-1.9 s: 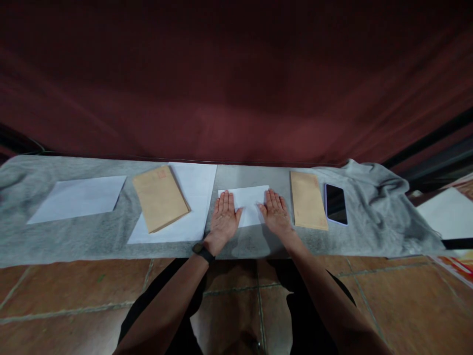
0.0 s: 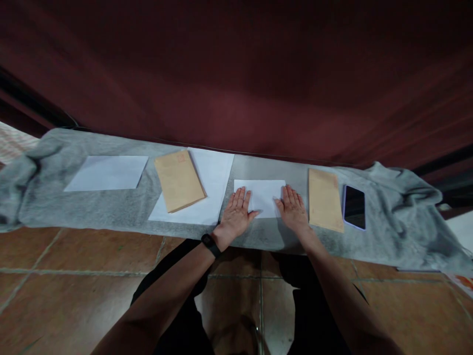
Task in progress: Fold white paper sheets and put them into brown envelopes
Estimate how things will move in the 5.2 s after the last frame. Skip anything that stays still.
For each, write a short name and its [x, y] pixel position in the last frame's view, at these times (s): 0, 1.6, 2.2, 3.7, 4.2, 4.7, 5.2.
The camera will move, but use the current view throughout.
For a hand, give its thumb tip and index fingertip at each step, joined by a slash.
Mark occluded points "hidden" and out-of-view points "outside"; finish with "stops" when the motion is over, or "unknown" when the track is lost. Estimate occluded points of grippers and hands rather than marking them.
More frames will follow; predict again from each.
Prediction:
left hand: [257, 212]/[249, 193] [246, 191]/[242, 187] [244, 194]/[239, 194] [248, 196]/[248, 198] [246, 196]/[242, 188] [264, 210]/[268, 195] [255, 201]/[250, 186]
right hand: [277, 202]/[284, 188] [288, 198]/[287, 190] [285, 208]/[278, 192] [280, 205]/[279, 212] [281, 205]/[281, 203] [260, 202]/[262, 190] [269, 202]/[276, 189]

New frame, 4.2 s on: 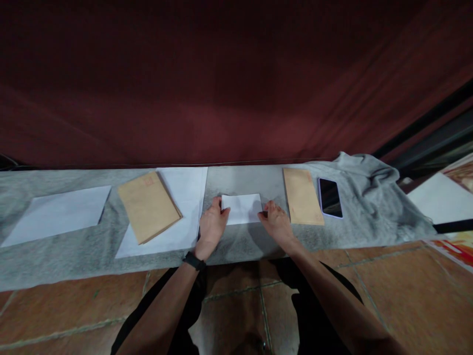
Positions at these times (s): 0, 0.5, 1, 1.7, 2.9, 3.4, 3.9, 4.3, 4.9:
folded white paper sheet: [241, 209] [241, 208] [242, 209] [242, 208] [242, 207] [243, 209] [240, 209] [241, 203] [244, 197]
left hand: [226, 209]/[221, 201] [246, 219]/[248, 203] [236, 213]/[229, 198] [247, 227]/[249, 208] [245, 219]/[245, 203] [236, 211]/[228, 198] [227, 203]/[219, 191] [232, 198]/[228, 193] [237, 209]/[230, 191]
right hand: [262, 211]/[263, 209] [240, 213]/[241, 199] [250, 210]/[255, 196] [244, 219]/[243, 202] [244, 214]/[243, 201] [248, 212]/[253, 197] [249, 212]/[257, 197] [235, 221]/[237, 199] [261, 198]/[260, 196]

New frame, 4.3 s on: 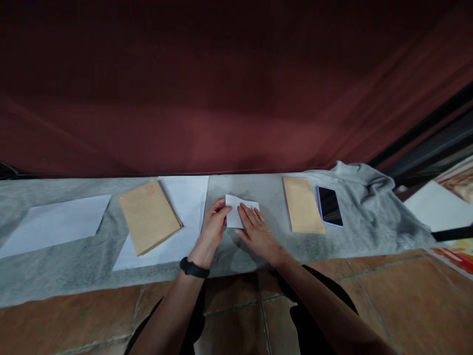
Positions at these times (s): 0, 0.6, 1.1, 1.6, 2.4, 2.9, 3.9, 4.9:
left hand: [233, 207]/[230, 202] [238, 218]/[231, 200] [225, 221]/[224, 202] [245, 230]/[247, 210] [244, 221]/[246, 204] [239, 219]/[235, 204] [260, 243]/[261, 222] [234, 230]/[226, 214]
right hand: [236, 230]/[238, 207] [262, 206]/[261, 205] [263, 216]/[261, 205] [239, 222]/[239, 208] [244, 215]/[243, 203] [246, 216]/[250, 202] [245, 226]/[243, 210] [256, 227]/[258, 209]

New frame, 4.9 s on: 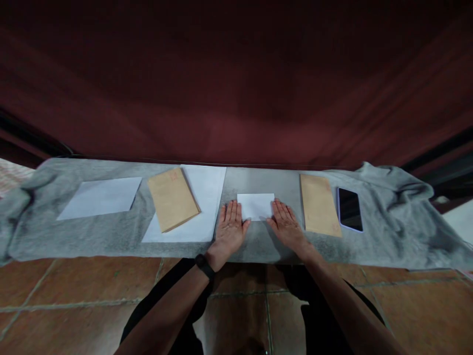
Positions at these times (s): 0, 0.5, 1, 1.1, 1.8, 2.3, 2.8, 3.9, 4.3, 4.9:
folded white paper sheet: [256, 207] [255, 206] [255, 206] [255, 206] [255, 206] [255, 206] [255, 206] [255, 206] [255, 206] [275, 205]
brown envelope: [172, 198] [172, 198] [170, 196] [169, 194] [208, 188] [231, 188] [242, 190] [244, 218] [247, 216] [234, 210]
left hand: [247, 220]/[240, 205] [180, 205]/[150, 196] [176, 205]/[150, 204] [171, 205]/[152, 205] [206, 191]/[200, 189] [238, 199]/[236, 195] [249, 209]/[247, 200] [250, 240]/[258, 204] [248, 233]/[255, 200] [235, 227]/[236, 192]
right hand: [268, 220]/[272, 203] [269, 218]/[271, 203] [269, 217]/[271, 203] [269, 217]/[271, 203] [259, 215]/[257, 202] [258, 204]/[255, 203] [262, 205]/[259, 206] [265, 217]/[262, 216] [267, 211]/[266, 208] [273, 204]/[276, 202]

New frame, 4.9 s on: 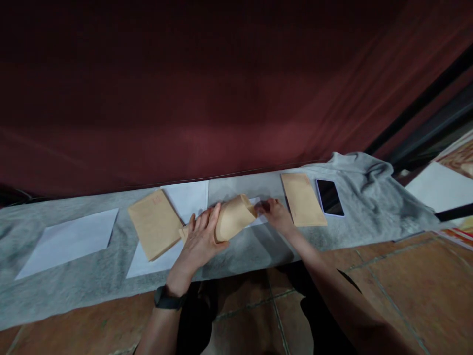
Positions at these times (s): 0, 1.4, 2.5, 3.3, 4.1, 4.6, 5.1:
folded white paper sheet: [255, 211] [264, 200] hidden hidden hidden hidden hidden
brown envelope: [220, 223] [216, 222] [235, 218] [244, 193] [237, 194] [246, 211] [245, 211]
left hand: [225, 239]/[220, 205] [223, 237]/[216, 203] [239, 235]/[236, 201] unknown
right hand: [260, 208]/[263, 205] [274, 200]/[277, 201] [258, 211]/[258, 215] [266, 204]/[265, 201] [267, 205]/[262, 202] [254, 219]/[247, 207] [248, 212]/[244, 201]

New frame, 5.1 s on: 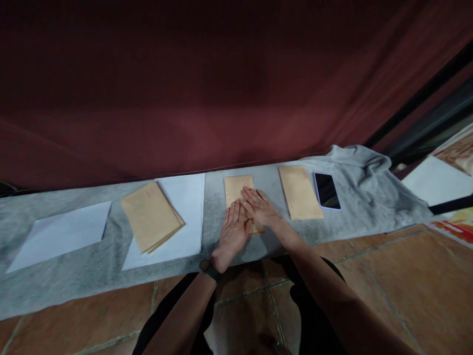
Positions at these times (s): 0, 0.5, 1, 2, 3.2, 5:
left hand: [250, 222]/[246, 204] [251, 231]/[251, 214] [250, 242]/[252, 223] [239, 251]/[249, 235] [235, 231]/[240, 220] [246, 222]/[241, 212]
right hand: [245, 206]/[241, 194] [238, 189]/[237, 178] [239, 200]/[237, 188] [249, 232]/[242, 218] [246, 242]/[242, 227] unknown

